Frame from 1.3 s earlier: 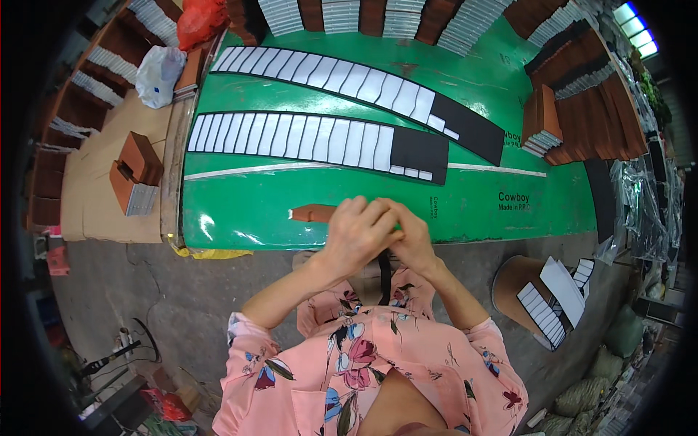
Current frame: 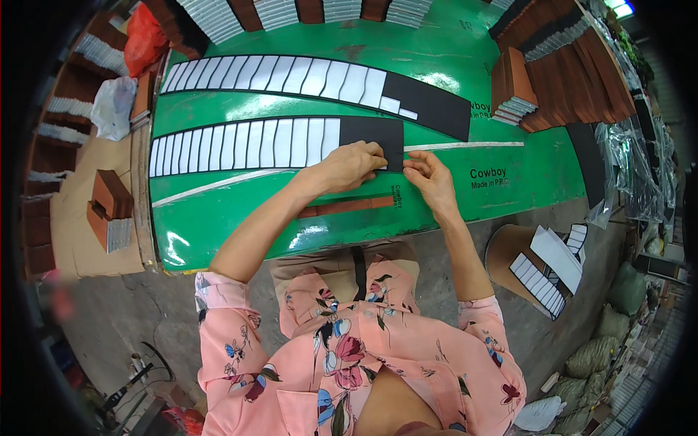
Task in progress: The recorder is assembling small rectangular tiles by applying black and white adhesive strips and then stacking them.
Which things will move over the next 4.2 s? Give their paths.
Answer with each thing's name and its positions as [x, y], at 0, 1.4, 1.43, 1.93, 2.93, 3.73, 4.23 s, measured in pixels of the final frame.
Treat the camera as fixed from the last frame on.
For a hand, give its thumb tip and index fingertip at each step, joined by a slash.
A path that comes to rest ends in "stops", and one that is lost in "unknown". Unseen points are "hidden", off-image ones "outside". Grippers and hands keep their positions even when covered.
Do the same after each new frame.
small black adhesive patch: hidden hidden hidden [378, 152] [339, 265] [317, 207] [315, 207]
left hand: [371, 178]/[385, 166] [383, 165]/[372, 162] [382, 164]/[372, 162] [366, 155]/[365, 152] [324, 284]/[333, 263] [322, 216]/[316, 201] [323, 216]/[316, 200]
right hand: [406, 171]/[410, 157] [391, 167]/[395, 153] [392, 167]/[396, 153] [410, 160]/[410, 154] [356, 271]/[347, 262] [337, 214]/[329, 199] [336, 213]/[326, 199]

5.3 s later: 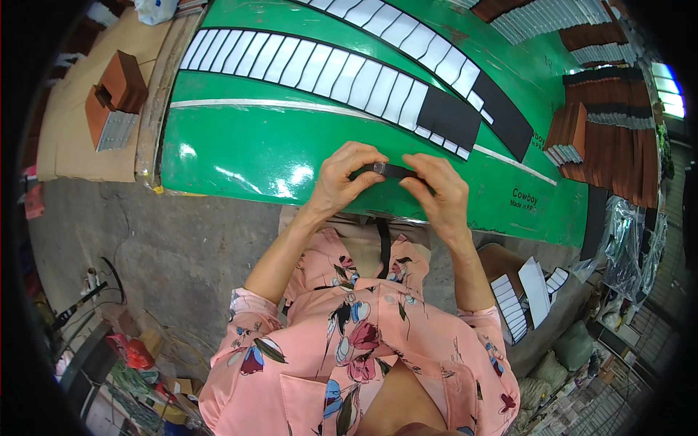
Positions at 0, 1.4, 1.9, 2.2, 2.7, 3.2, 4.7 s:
small black adhesive patch: [396, 171] [392, 172] [392, 172] [392, 172] [392, 172] hidden [379, 168]
small black adhesive patch: hidden hidden hidden [479, 81] [465, 104] [448, 169] [451, 186]
left hand: [381, 179]/[382, 160] [376, 134]/[379, 122] [423, 91]/[430, 76] [423, 90]/[430, 74] [444, 105]/[449, 89] [430, 164]/[445, 155] [376, 180]/[376, 159]
right hand: [407, 181]/[410, 164] [449, 111]/[450, 104] [477, 99]/[477, 99] [482, 96]/[482, 94] [477, 114]/[479, 106] [454, 178]/[441, 158] [459, 198]/[461, 184]

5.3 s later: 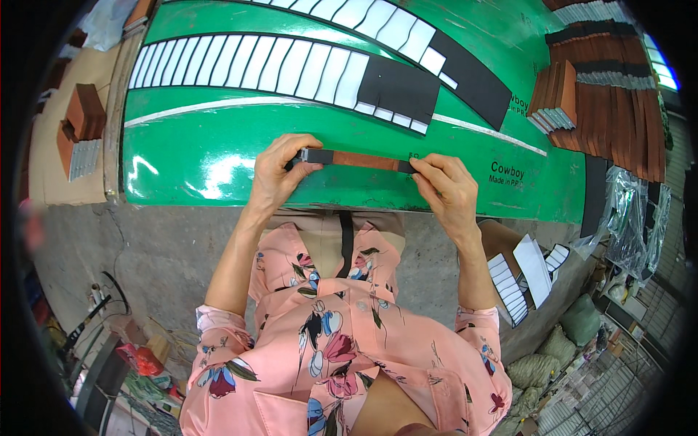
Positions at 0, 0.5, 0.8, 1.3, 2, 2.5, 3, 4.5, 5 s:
small black adhesive patch: [406, 166] [406, 165] [409, 166] [408, 166] [409, 169] [427, 176] [426, 188] [386, 218] [413, 166]
left hand: [320, 168]/[316, 145] [319, 168]/[316, 147] [319, 168]/[315, 147] [318, 167]/[315, 148] [322, 167]/[316, 148] [321, 167]/[317, 148] [306, 178]/[291, 148] [358, 237]/[363, 203] [318, 166]/[316, 145]
right hand: [417, 178]/[417, 163] [414, 177]/[415, 160] [417, 181]/[422, 160] [418, 179]/[420, 163] [427, 175]/[425, 163] [434, 184]/[431, 172] [426, 196]/[424, 183] [393, 226]/[397, 210] [420, 177]/[423, 162]

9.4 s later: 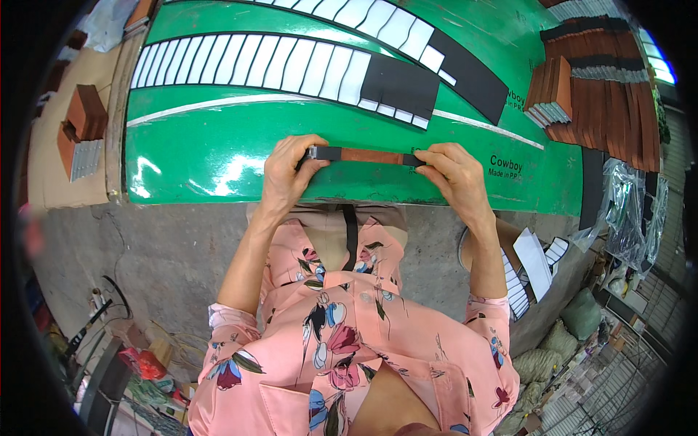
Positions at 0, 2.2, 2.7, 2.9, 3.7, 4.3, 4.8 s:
brown notched rectangular tile: [366, 156] [406, 144] [405, 150] [405, 149] [479, 165] [470, 153] [468, 163]
small black adhesive patch: [329, 154] [348, 143] [352, 148] [354, 139] hidden hidden hidden
small black adhesive patch: [413, 160] [432, 150] [434, 156] [435, 155] hidden hidden hidden
left hand: [322, 162]/[321, 143] [344, 159]/[341, 140] [348, 158]/[344, 139] [349, 158]/[345, 139] [400, 201]/[407, 202] [380, 196]/[388, 196] [368, 192]/[374, 191]
right hand: [422, 172]/[423, 155] [473, 136]/[466, 134] [429, 164]/[433, 144] [428, 165]/[434, 147] [472, 170]/[489, 144] [451, 171]/[478, 139] [438, 204]/[457, 162]

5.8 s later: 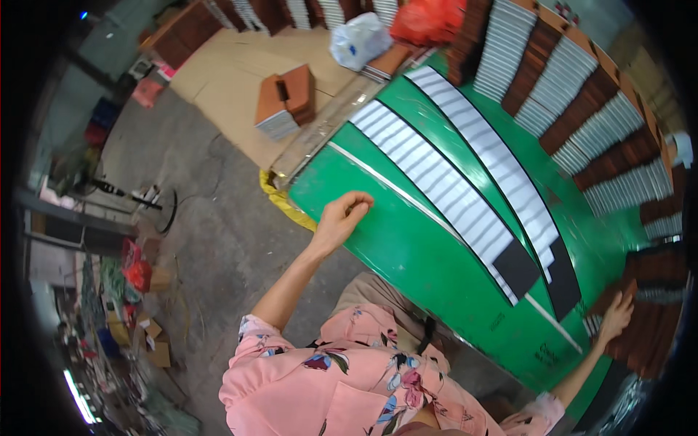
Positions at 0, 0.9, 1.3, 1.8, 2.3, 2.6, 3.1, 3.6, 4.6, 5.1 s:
brown notched rectangular tile: hidden [386, 162] [463, 269] [454, 309] [463, 302] [474, 298] [475, 298] [475, 301] [476, 299] [474, 295]
long black sheet of white adhesive strips: [447, 194] [451, 193] [456, 227] [456, 227] [456, 227] [457, 220] [467, 211] [467, 215] stops
small black adhesive patch: hidden hidden hidden hidden hidden hidden [507, 270] [506, 278] [503, 300] [468, 287]
left hand: [360, 206]/[364, 201] [375, 194]/[381, 175] [448, 316]/[470, 298] [427, 296]/[437, 282] [437, 291]/[446, 276] [450, 292]/[456, 277] [450, 292]/[457, 276] [453, 299]/[460, 278] stops
right hand: [618, 292]/[630, 290] [501, 297]/[506, 281] [461, 304]/[464, 285] [480, 327]/[485, 309] [507, 289]/[511, 281] [505, 286]/[506, 283] [511, 277]/[512, 276] [512, 280]/[514, 275] [506, 305]/[503, 294] [469, 297]/[478, 286]

